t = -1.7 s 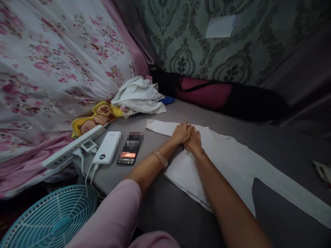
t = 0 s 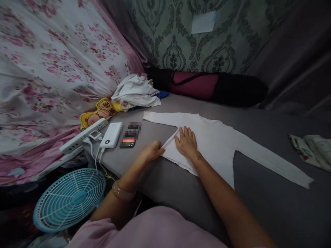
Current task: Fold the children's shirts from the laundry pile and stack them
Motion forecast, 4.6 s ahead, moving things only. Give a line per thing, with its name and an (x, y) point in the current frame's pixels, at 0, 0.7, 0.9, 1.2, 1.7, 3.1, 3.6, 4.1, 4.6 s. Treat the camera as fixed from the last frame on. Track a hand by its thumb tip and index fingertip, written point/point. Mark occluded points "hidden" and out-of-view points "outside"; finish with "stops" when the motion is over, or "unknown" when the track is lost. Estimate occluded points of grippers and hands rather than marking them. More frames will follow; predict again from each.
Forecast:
left hand: (163, 150)/(161, 152) (177, 127)/(175, 128) (175, 124)/(174, 125) (175, 124)/(174, 125) (197, 147)/(195, 136) (202, 130)/(198, 121) (199, 124)/(194, 117) (175, 116)/(167, 113) (166, 120)/(160, 119)
right hand: (176, 137)/(181, 128) (176, 137)/(181, 128) (176, 137)/(179, 128) (176, 145)/(176, 136) (207, 152)/(213, 143) (210, 129)/(218, 123) (213, 129)/(220, 124) (239, 138)/(251, 138) (278, 159)/(291, 163)

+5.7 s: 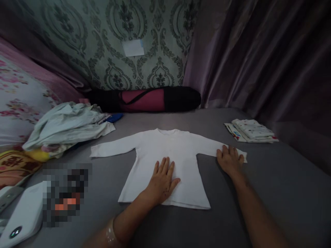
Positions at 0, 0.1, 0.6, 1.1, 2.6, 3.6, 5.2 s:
left hand: (180, 180)/(173, 164) (180, 180)/(173, 163) (179, 180)/(177, 165) (180, 180)/(177, 164) (177, 180)/(178, 164) (178, 181)/(177, 165) (184, 140)/(187, 136)
right hand: (219, 150)/(223, 147) (219, 150)/(223, 147) (220, 150)/(224, 146) (220, 150)/(224, 147) (221, 147)/(225, 143) (182, 165)/(180, 153) (237, 150)/(243, 152)

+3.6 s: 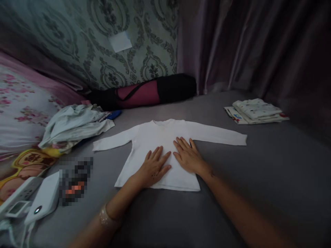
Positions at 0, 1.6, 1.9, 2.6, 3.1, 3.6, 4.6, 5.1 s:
left hand: (170, 167)/(170, 153) (178, 129)/(182, 124) (186, 128)/(185, 122) (189, 132)/(189, 127) (155, 118)/(161, 122) (158, 125)/(159, 124) (163, 130)/(159, 125) (157, 132)/(151, 126)
right hand: (174, 152)/(174, 142) (236, 134)/(242, 135) unknown

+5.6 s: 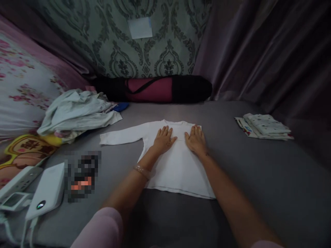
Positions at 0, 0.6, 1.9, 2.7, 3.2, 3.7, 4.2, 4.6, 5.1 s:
left hand: (176, 138)/(172, 129) (113, 136)/(109, 134) (101, 125)/(101, 128) (169, 117)/(171, 115) (152, 128)/(154, 120) (153, 131)/(152, 126) (149, 129)/(151, 124) (159, 130)/(158, 125) (161, 131)/(158, 126)
right hand: (187, 133)/(194, 127) (174, 135)/(177, 127) (145, 133)/(149, 125) (187, 125)/(176, 127) (185, 131)/(186, 124) (191, 130)/(193, 124) (192, 129)/(194, 124) (191, 132)/(189, 125) (195, 136)/(189, 132)

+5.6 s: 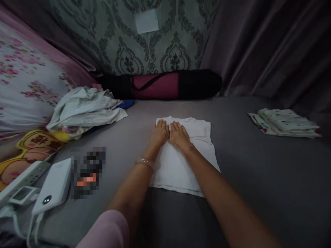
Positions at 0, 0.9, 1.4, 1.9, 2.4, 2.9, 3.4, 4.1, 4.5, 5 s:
white long-sleeved child's shirt: (183, 154) (183, 154) (183, 154) (183, 154) (183, 154) (182, 155) (182, 153) (185, 162) (186, 161) (185, 147)
right hand: (170, 133)/(171, 125) (186, 133)/(185, 125) (197, 140)/(198, 131) (213, 190)/(204, 172) (232, 207)/(217, 196) (227, 196)/(218, 193) (239, 200)/(218, 186) (259, 215)/(232, 204) (251, 199)/(240, 195) (220, 140)/(218, 140)

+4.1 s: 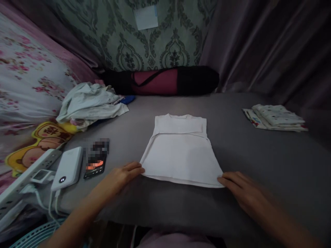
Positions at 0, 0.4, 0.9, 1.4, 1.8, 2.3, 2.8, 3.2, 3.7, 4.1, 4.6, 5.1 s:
white long-sleeved child's shirt: (181, 150) (181, 149) (181, 137) (181, 132) stops
left hand: (135, 175)/(147, 173) (141, 162)/(143, 164) (150, 126)/(150, 127) (153, 119)/(154, 117) (155, 118)/(155, 117) (168, 123)/(167, 120) (175, 127)/(169, 120) (171, 127)/(161, 120) (157, 131)/(153, 125) (154, 129)/(154, 125) (155, 132)/(154, 126) (155, 132)/(155, 126)
right hand: (239, 189)/(217, 182) (232, 177)/(224, 174) (212, 131)/(211, 131) (207, 120)/(206, 120) (206, 120)/(207, 122) (195, 122)/(195, 118) (177, 128)/(177, 121) (183, 128)/(188, 120) (202, 130)/(206, 124) (191, 128)/(195, 120) (191, 128)/(195, 122) (177, 128)/(181, 121)

